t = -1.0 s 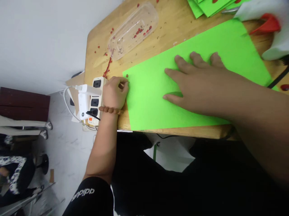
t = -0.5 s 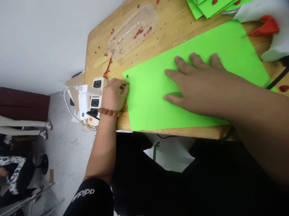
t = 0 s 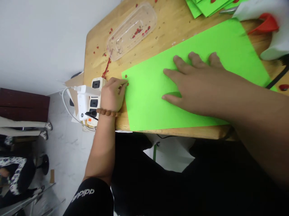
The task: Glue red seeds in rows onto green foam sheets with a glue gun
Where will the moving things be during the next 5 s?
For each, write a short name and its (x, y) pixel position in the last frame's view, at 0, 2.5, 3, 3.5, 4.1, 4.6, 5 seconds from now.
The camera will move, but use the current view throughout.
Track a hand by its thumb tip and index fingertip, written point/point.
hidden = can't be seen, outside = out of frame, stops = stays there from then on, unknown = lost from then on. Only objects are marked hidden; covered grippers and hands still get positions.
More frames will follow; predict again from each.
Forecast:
left hand: (123, 85)/(128, 83) (142, 28)/(133, 33) unknown

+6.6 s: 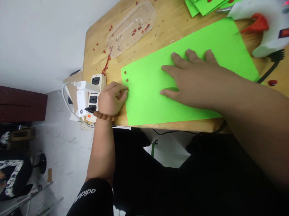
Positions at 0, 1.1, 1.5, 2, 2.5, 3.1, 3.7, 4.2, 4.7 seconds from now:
left hand: (125, 92)/(128, 90) (126, 91)/(129, 89) (126, 91)/(129, 89) (126, 91)/(129, 90) (126, 91)/(129, 90) (126, 92)/(129, 90) (125, 91)/(129, 90) (125, 93)/(129, 92) (117, 92)/(125, 88)

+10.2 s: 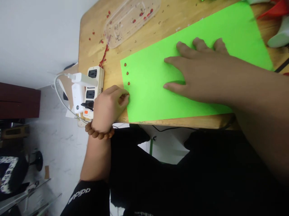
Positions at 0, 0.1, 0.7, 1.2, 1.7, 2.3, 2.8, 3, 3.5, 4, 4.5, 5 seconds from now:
right hand: (163, 85)/(166, 61) (163, 85)/(166, 61) (164, 85)/(166, 62) (164, 85)/(166, 62) (163, 85)/(166, 62) (163, 84)/(166, 61) (164, 84)/(165, 61) (163, 84)/(166, 62) (164, 85)/(163, 62) stops

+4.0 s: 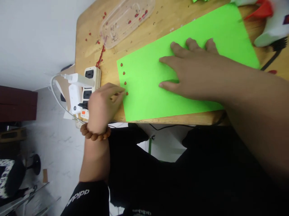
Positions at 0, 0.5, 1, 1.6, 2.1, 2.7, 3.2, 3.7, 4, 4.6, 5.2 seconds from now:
small red seed: hidden hidden hidden hidden hidden hidden hidden (122, 101) (125, 106) (128, 103) (128, 103)

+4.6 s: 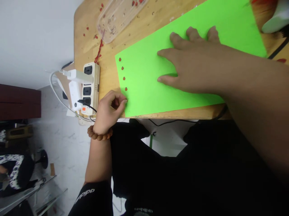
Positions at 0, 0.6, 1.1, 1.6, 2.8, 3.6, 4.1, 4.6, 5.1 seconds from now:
right hand: (157, 78)/(156, 56) (157, 77)/(158, 55) (158, 78)/(157, 56) (158, 78)/(158, 56) (154, 77)/(153, 58) (152, 79)/(151, 60) (157, 75)/(154, 55) (154, 76)/(154, 57) (150, 77)/(155, 55)

